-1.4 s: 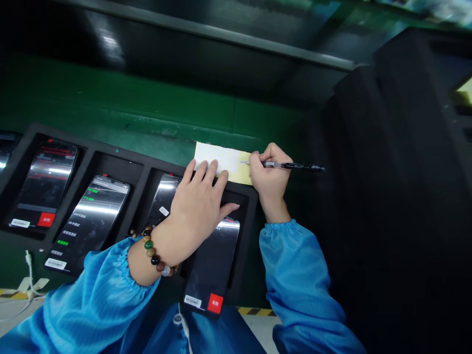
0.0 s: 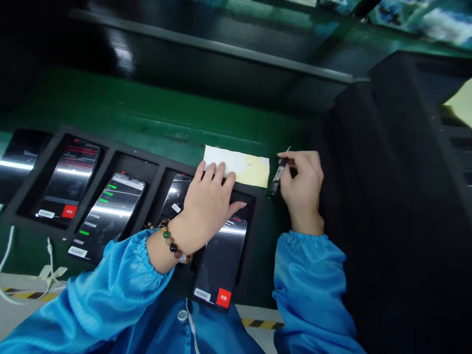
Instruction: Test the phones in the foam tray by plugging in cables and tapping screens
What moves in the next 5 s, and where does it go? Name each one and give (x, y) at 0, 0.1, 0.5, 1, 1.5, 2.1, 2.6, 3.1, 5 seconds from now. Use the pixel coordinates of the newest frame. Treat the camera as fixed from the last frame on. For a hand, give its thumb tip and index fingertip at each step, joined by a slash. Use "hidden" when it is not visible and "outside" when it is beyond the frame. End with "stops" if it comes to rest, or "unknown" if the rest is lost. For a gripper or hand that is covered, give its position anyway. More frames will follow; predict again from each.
small white sticker: (250, 164) (250, 164) (250, 164) hidden hidden hidden (248, 166) (250, 167) (92, 175)
right hand: (284, 161)/(276, 160) (297, 163)/(280, 157) (246, 167)/(248, 154) (247, 166)/(245, 161) (248, 168)/(248, 162) (247, 169)/(246, 165) (250, 167)/(247, 169) (250, 168)/(251, 170) (214, 183)/(230, 182)

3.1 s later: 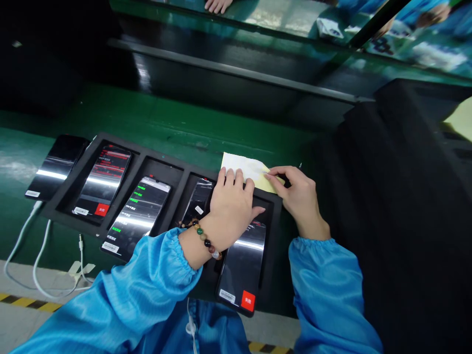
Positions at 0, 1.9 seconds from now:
small white sticker: (266, 174) (119, 176)
left hand: (261, 207)/(247, 180) (262, 203)/(257, 182)
right hand: (267, 175)/(267, 177) (249, 184)/(259, 184)

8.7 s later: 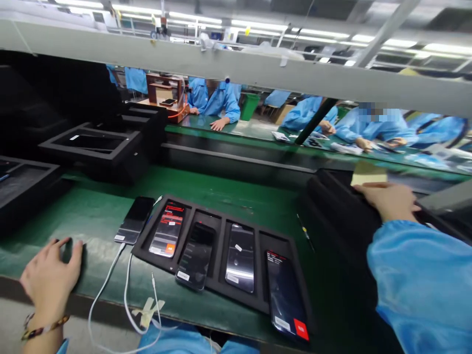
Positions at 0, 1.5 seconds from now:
yellow label sheet: (369, 177) (248, 206)
right hand: (356, 170)/(351, 181) (255, 215)/(255, 207)

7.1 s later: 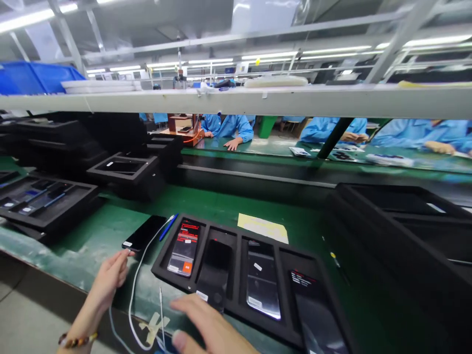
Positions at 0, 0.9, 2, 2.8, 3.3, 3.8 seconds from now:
black smartphone: (145, 233) (237, 228) (211, 231) stops
white charging cable: (114, 329) (191, 305) (174, 303) (179, 304) (171, 309) (170, 309)
left hand: (137, 250)/(133, 255) (218, 281)/(216, 280) (198, 211)/(208, 222) (200, 211)/(208, 217) (202, 213)/(206, 219) (203, 214)/(207, 221)
right hand: (170, 342)/(164, 307) (255, 218)/(224, 220) (222, 222)/(201, 230) (218, 229)/(212, 224) (216, 230)/(213, 222) (219, 227)/(207, 225)

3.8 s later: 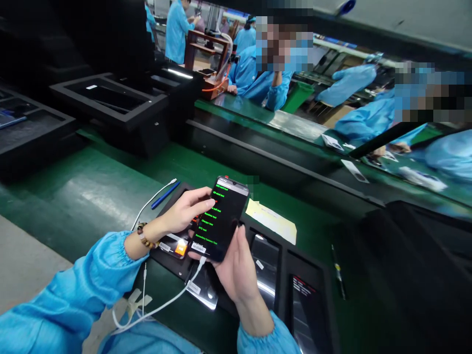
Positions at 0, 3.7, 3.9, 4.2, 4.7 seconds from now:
white charging cable: (153, 312) (129, 234) (131, 239) (127, 245) (123, 245)
left hand: (221, 202)/(218, 208) (167, 176)/(162, 188) stops

